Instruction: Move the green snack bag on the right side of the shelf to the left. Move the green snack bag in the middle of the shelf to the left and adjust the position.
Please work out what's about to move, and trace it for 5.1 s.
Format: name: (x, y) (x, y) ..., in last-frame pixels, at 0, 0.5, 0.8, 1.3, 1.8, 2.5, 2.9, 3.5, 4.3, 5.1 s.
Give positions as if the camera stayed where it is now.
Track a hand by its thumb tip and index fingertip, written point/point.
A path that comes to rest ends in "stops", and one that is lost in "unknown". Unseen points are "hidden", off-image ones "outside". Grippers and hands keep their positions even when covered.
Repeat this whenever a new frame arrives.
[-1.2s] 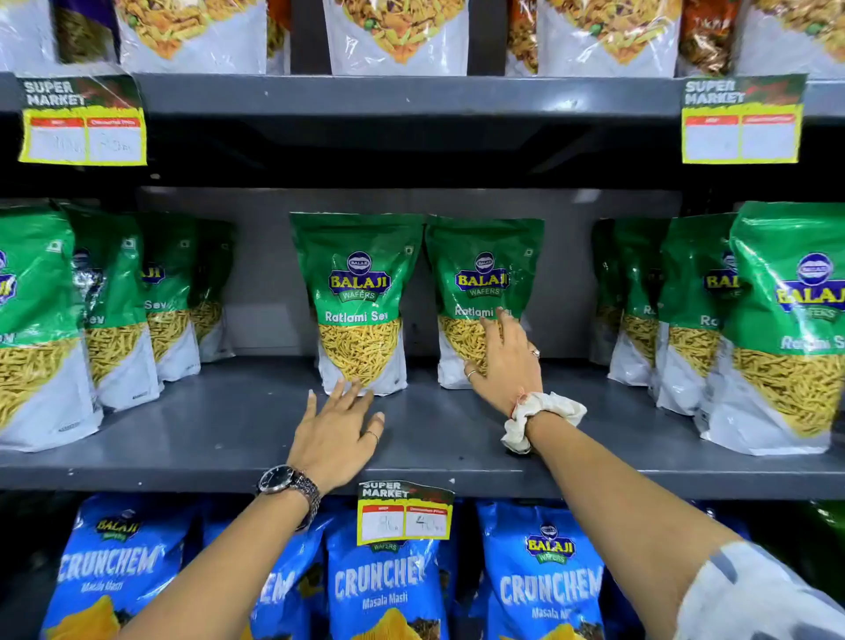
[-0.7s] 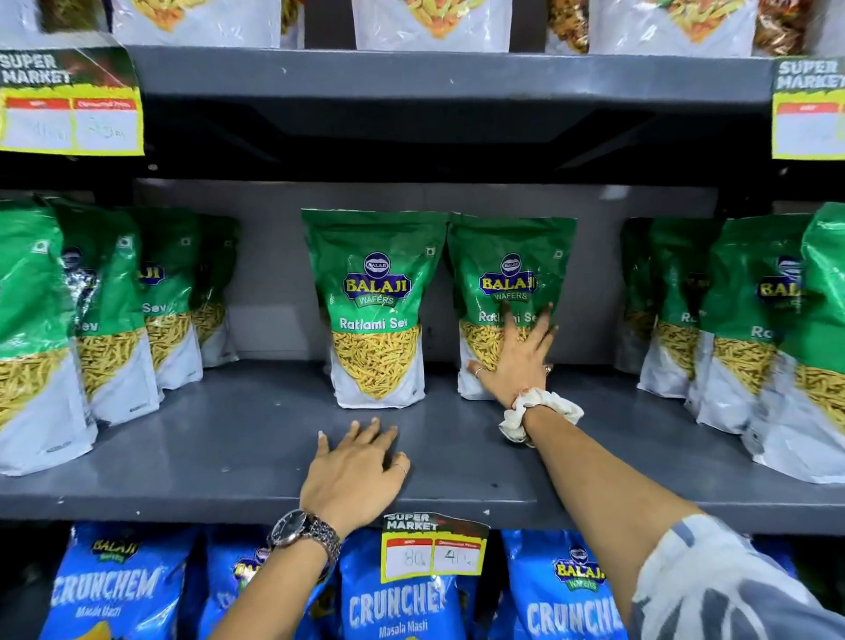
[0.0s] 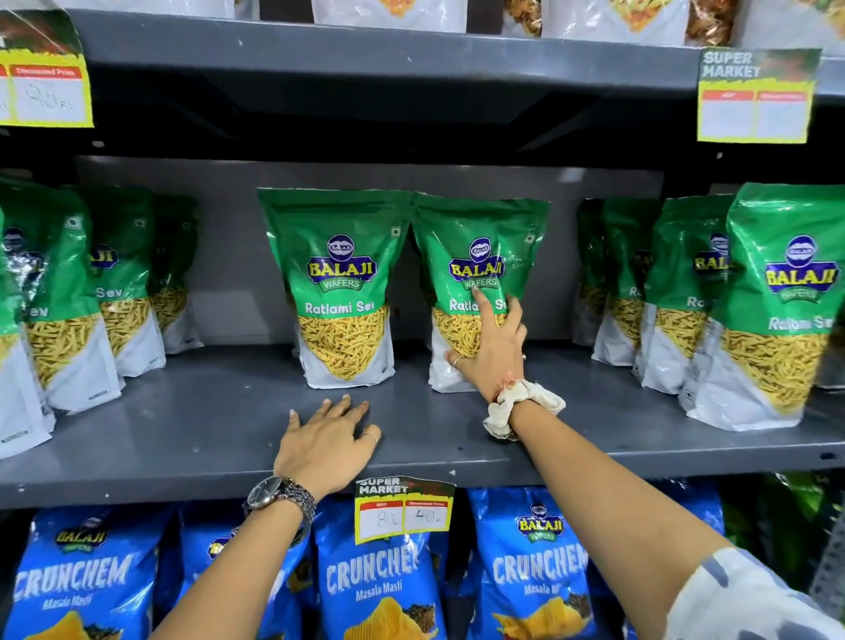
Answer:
green Balaji Ratlami Sev bag: (478, 290) (500, 304) (514, 309) (517, 308) stops
green Balaji Ratlami Sev bag: (339, 286) (339, 286) (339, 286) (339, 286) (339, 286) (339, 286) (338, 285) (341, 287) (287, 312) (262, 320)
left hand: (376, 421)/(369, 394) (376, 422)/(369, 397) (374, 422)/(369, 398) (374, 422)/(369, 398) (372, 422)/(369, 400) (162, 443)/(184, 425) (128, 449)/(166, 431) (126, 449)/(164, 431) (118, 451)/(163, 430) (116, 453)/(161, 427)
right hand: (450, 353)/(476, 290) (468, 376)/(500, 301) (478, 389)/(515, 309) (477, 390)/(518, 311) (479, 390)/(518, 311) (342, 363)/(366, 303) (297, 333)/(345, 279) (311, 345)/(343, 282) (255, 388)/(289, 298) (224, 413)/(274, 317)

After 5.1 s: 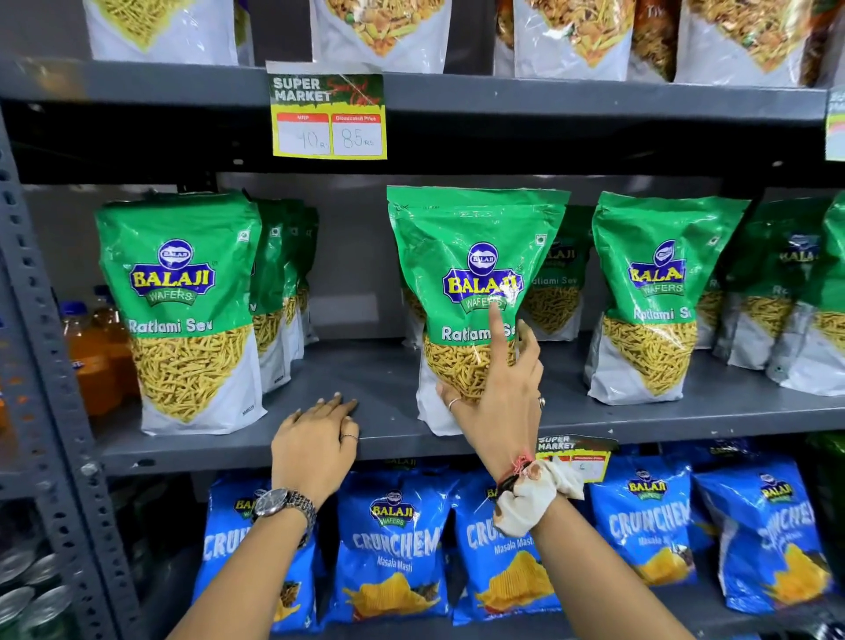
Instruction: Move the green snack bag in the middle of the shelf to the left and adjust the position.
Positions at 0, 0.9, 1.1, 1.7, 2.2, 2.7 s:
green Balaji Ratlami Sev bag: (477, 307) (469, 304) (464, 300) stops
right hand: (443, 383)/(497, 303) (426, 401)/(478, 334) (424, 398)/(473, 327) (423, 396)/(469, 326) (419, 390)/(467, 329) (417, 391)/(468, 324)

